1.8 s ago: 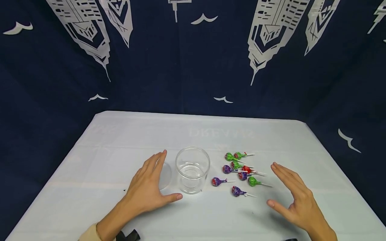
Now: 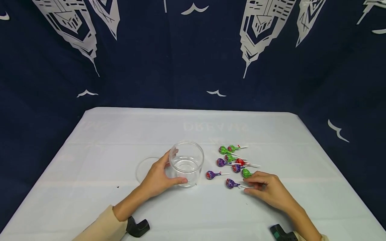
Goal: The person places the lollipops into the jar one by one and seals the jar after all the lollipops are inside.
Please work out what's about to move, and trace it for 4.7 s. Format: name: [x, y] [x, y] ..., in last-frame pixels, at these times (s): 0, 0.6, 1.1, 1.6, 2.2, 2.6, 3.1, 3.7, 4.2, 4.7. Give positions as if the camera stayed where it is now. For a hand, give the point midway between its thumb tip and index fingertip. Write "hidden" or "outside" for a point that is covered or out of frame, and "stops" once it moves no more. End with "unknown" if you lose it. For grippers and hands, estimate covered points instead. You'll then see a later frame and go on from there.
purple-wrapped lollipop: [231, 184] [231, 184] [231, 184] [231, 183] [231, 183] [231, 181] [231, 172] [223, 163] [216, 157] [206, 154]
right hand: [248, 187] [246, 188] [246, 189] [246, 188] [247, 187] [248, 185] [249, 176] [243, 166] [235, 160] [225, 156]

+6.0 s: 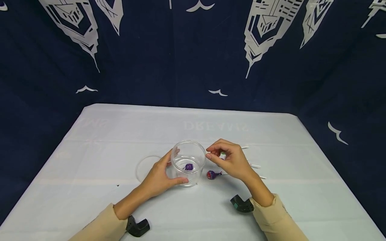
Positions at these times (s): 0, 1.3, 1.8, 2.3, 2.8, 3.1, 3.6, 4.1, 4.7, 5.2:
right hand: [211, 155] [222, 161] [226, 166] [226, 170] [225, 173] [225, 173] [224, 174] [224, 174] [224, 177] [224, 178]

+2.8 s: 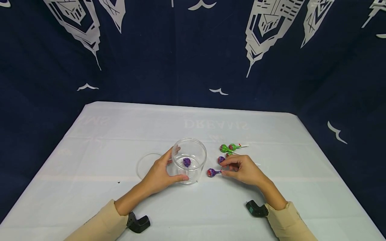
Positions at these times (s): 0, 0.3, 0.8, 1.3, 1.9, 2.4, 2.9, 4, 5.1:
purple-wrapped lollipop: [212, 173] [212, 173] [212, 172] [212, 172] [212, 173] [213, 175] [212, 174] [215, 164] [222, 149]
right hand: [226, 171] [225, 171] [224, 172] [224, 173] [224, 175] [224, 176] [224, 175] [228, 166] [236, 154]

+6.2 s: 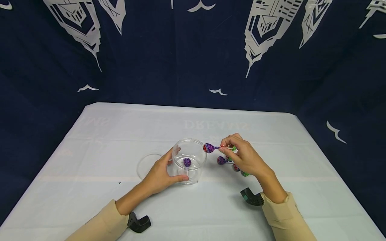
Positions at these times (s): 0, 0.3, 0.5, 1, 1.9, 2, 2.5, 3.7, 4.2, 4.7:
purple-wrapped lollipop: [209, 148] [204, 150] [200, 150] [193, 166] stops
right hand: [225, 150] [220, 150] [216, 149] [211, 151] [214, 151] [215, 151] [223, 153] [242, 160] [250, 163] [255, 165]

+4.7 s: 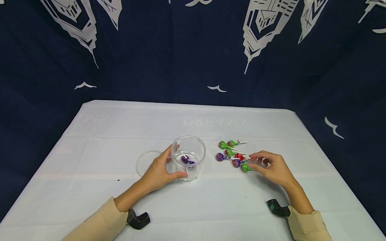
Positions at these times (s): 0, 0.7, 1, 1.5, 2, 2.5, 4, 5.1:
green-wrapped lollipop: [245, 167] [245, 167] [245, 167] [246, 168] [246, 168] [246, 169] [244, 166] [239, 155]
right hand: [253, 162] [256, 168] [257, 170] [258, 172] [257, 174] [258, 174] [257, 170] [251, 159]

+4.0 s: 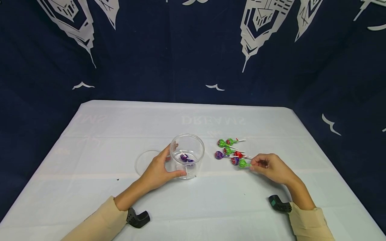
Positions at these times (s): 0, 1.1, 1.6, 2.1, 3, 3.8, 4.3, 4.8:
green-wrapped lollipop: [243, 164] [238, 152] [234, 148] [229, 143] [216, 139] [205, 139] [200, 143] [194, 147]
right hand: [255, 168] [250, 157] [246, 152] [241, 148] [230, 142] [219, 141] unknown

